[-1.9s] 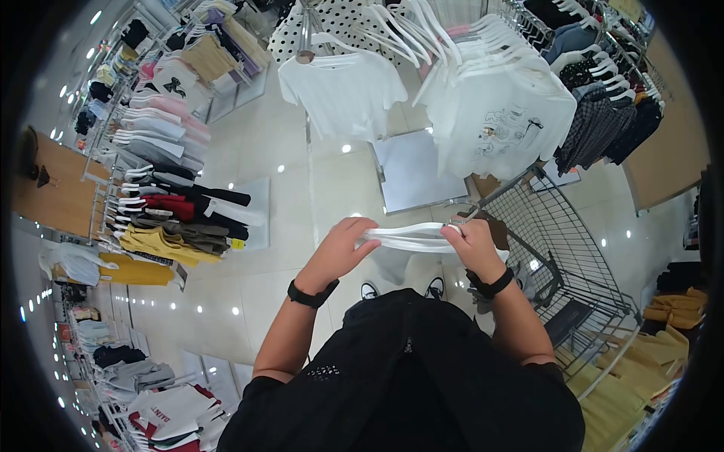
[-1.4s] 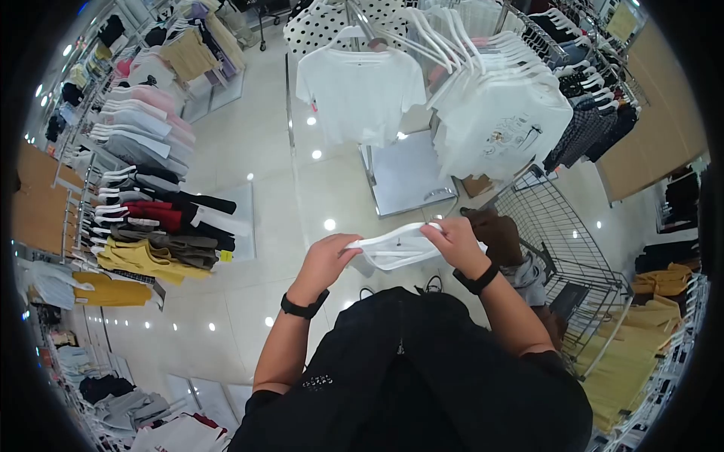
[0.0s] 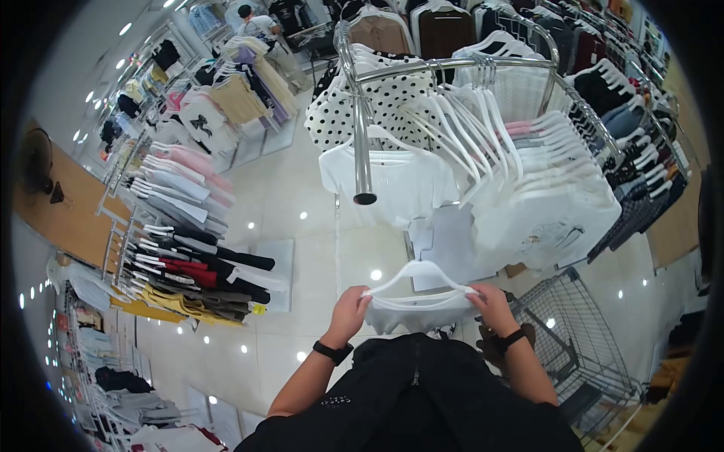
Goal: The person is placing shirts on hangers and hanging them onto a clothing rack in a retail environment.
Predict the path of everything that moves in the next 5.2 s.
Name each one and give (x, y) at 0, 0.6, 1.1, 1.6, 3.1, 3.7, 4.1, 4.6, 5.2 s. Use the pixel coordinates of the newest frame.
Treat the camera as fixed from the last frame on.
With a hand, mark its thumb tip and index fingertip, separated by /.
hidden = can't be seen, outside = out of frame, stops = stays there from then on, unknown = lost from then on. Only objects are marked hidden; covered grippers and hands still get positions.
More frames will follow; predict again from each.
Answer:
white t-shirt: (416, 314) (404, 241) (371, 205) (383, 211) stops
white plastic hanger: (421, 272) (409, 178) (368, 163) (372, 168) stops
brown t-shirt: hidden hidden hidden (520, 431) (532, 418) (591, 444) outside (333, 415) (402, 420)
left hand: (367, 293)/(365, 287) (348, 221)/(348, 215) (331, 189)/(332, 184) (339, 293)/(337, 294) (390, 344)/(388, 345) (374, 355)/(375, 356) (386, 367)/(393, 361) (361, 386)/(370, 363) (407, 404)/(418, 382)
right hand: (469, 294)/(470, 283) (478, 210)/(476, 200) (437, 182)/(434, 167) (458, 321)/(459, 324) (551, 403)/(549, 407) unknown

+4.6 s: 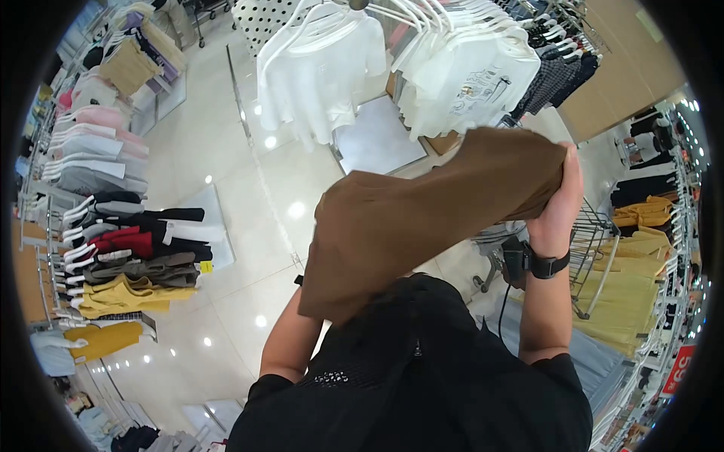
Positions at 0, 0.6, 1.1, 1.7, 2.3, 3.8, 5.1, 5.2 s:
brown t-shirt: (419, 215) (469, 221) (511, 215) (518, 233) (525, 211) (392, 157) (396, 123) (395, 121)
left hand: (385, 236)/(379, 208) (462, 198)/(458, 173) (483, 222)/(476, 214) (498, 235)/(500, 226) (496, 219)/(495, 200) (346, 163)/(347, 173) (366, 94)/(371, 100) (367, 89)/(372, 96)
right hand: (572, 145)/(550, 143) (511, 229)/(511, 221) (548, 206)/(542, 201) (539, 229)/(537, 223) (547, 216)/(543, 209) (440, 129)/(442, 128) (426, 7)/(428, 6) (446, 14)/(446, 13)

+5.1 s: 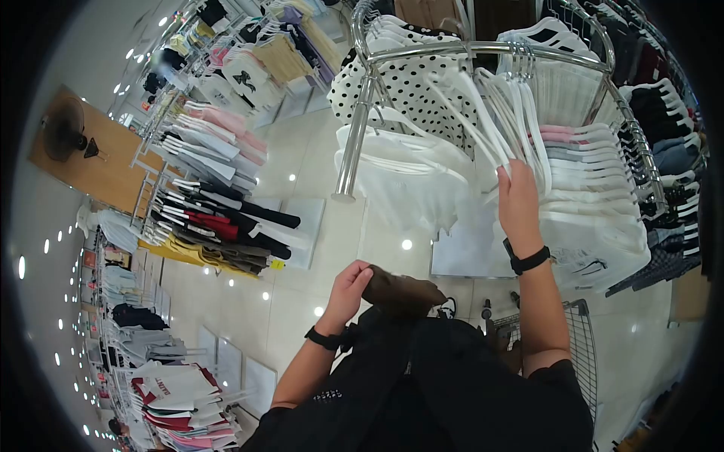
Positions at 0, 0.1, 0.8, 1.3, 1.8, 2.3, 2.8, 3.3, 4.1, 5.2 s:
brown t-shirt: (402, 294) (399, 293) (382, 324) (360, 390) (377, 382) (408, 384) (435, 349) (411, 276) (378, 196) (406, 199)
white plastic hanger: (471, 113) (482, 118) (447, 311) (379, 409) (386, 407) (407, 392) (424, 343) (406, 246) (393, 169) (393, 169)
white plastic hanger: hidden hidden hidden hidden hidden (498, 116) (498, 116) (498, 116) (498, 122) (472, 312)
left hand: (369, 267)/(374, 272) (368, 265)/(374, 270) (356, 325)/(360, 330) (335, 388)/(340, 391) (327, 385)/(330, 387) (396, 390)/(396, 382) (393, 344)/(386, 341) (363, 248)/(355, 246) (326, 190)/(329, 184) (360, 359)/(364, 358)
right hand: (501, 168)/(507, 163) (519, 190)/(524, 184) (491, 349)/(483, 334) (425, 404)/(401, 410) (408, 405)/(412, 407) (413, 400)/(421, 392) (468, 362)/(475, 353) (467, 268)/(472, 258) (484, 165)/(496, 154) (475, 373)/(478, 368)

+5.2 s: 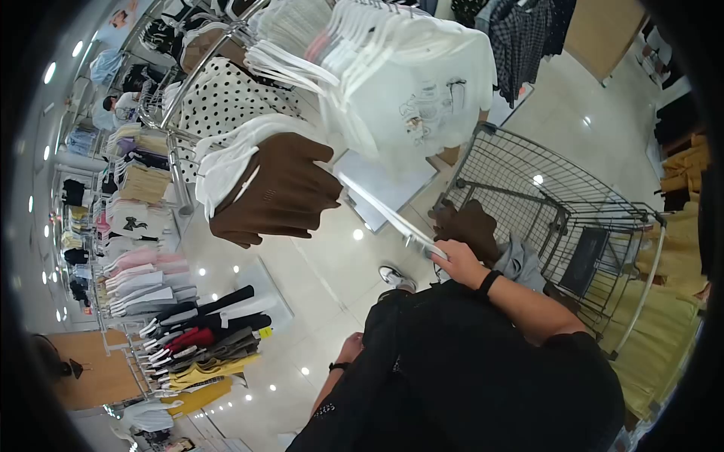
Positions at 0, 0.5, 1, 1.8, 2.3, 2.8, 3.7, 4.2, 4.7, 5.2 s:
brown t-shirt: (566, 305) (566, 305) (546, 324) (553, 313) (584, 337) (372, 403) (448, 405) (493, 395) (436, 397) (352, 411)
white plastic hanger: (394, 217) (431, 276) (515, 314) (533, 295) (574, 302) (422, 383) (472, 249) (496, 227) (403, 269) (382, 226)
left hand: (365, 337)/(368, 334) (371, 338)/(376, 336) (376, 364)/(380, 362) (444, 336)/(448, 335) (425, 350)/(432, 349) (365, 366)/(366, 345) (411, 394)/(407, 376) (465, 401)/(469, 388) (428, 380)/(428, 370) (323, 407)/(321, 403)
right hand: (431, 253)/(431, 248) (460, 304)/(455, 295) (540, 319)/(544, 307) (556, 305)/(560, 296) (608, 335)/(612, 325) (442, 426)/(438, 424) (521, 338)/(507, 334) (515, 336)/(507, 335) (430, 381)/(423, 370) (397, 352)/(385, 345)

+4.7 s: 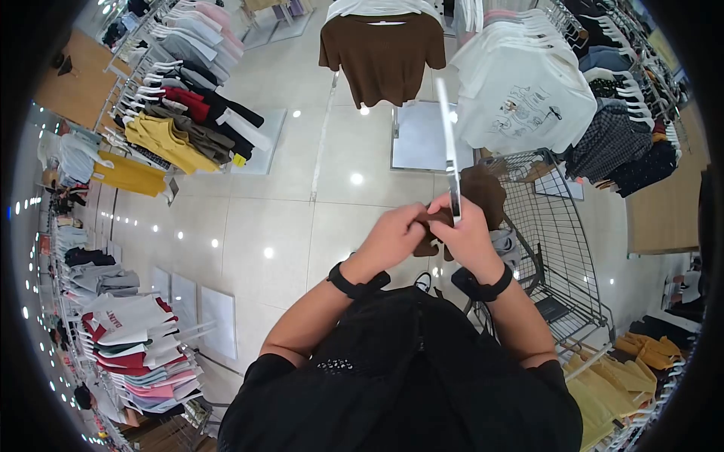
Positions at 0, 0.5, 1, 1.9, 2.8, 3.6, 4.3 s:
brown t-shirt: (432, 232) (360, 193) (373, 202) (431, 239) (354, 200) (303, 218) (331, 187)
white plastic hanger: (449, 153) (435, 107) (447, 155) (511, 124) (402, 191) (310, 192) (333, 165)
left hand: (421, 226)/(427, 218) (297, 180)/(302, 171) (297, 190)/(304, 192) (441, 195)/(435, 220) (291, 163)/(289, 172) (275, 191)/(278, 197) (301, 163)/(302, 173)
right hand: (432, 219)/(434, 203) (434, 163)/(434, 145) (453, 184)/(450, 171) (570, 160)/(530, 175) (418, 181)/(425, 190) (225, 336)/(244, 326) (221, 94)/(233, 89)

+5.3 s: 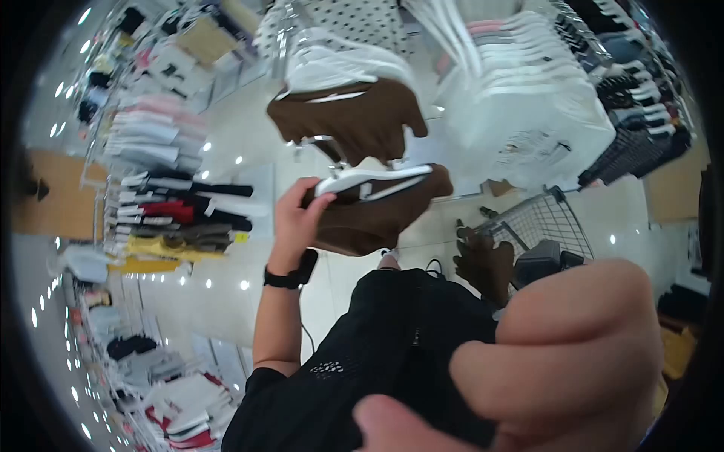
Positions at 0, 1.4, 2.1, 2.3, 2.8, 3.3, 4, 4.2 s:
brown t-shirt: (373, 215) (343, 142) (349, 138) stops
white plastic hanger: (368, 179) (329, 103) (317, 97) stops
gray t-shirt: (492, 321) (492, 321) (492, 321) (492, 316) (509, 319) (438, 362) (304, 394) (305, 393)
left hand: (322, 190)/(313, 181) (287, 119)/(284, 113) (304, 185)/(295, 168) (339, 277)/(340, 279) (367, 302)/(369, 301) (382, 341)/(387, 329) (271, 341)/(274, 331) (277, 345)/(283, 339)
right hand: (531, 313)/(531, 307) (395, 108)/(397, 89) (470, 237)/(489, 221) (504, 292)/(517, 290) (543, 308)/(537, 304) (448, 350)/(439, 348) (393, 450)/(381, 438) outside/(361, 443)

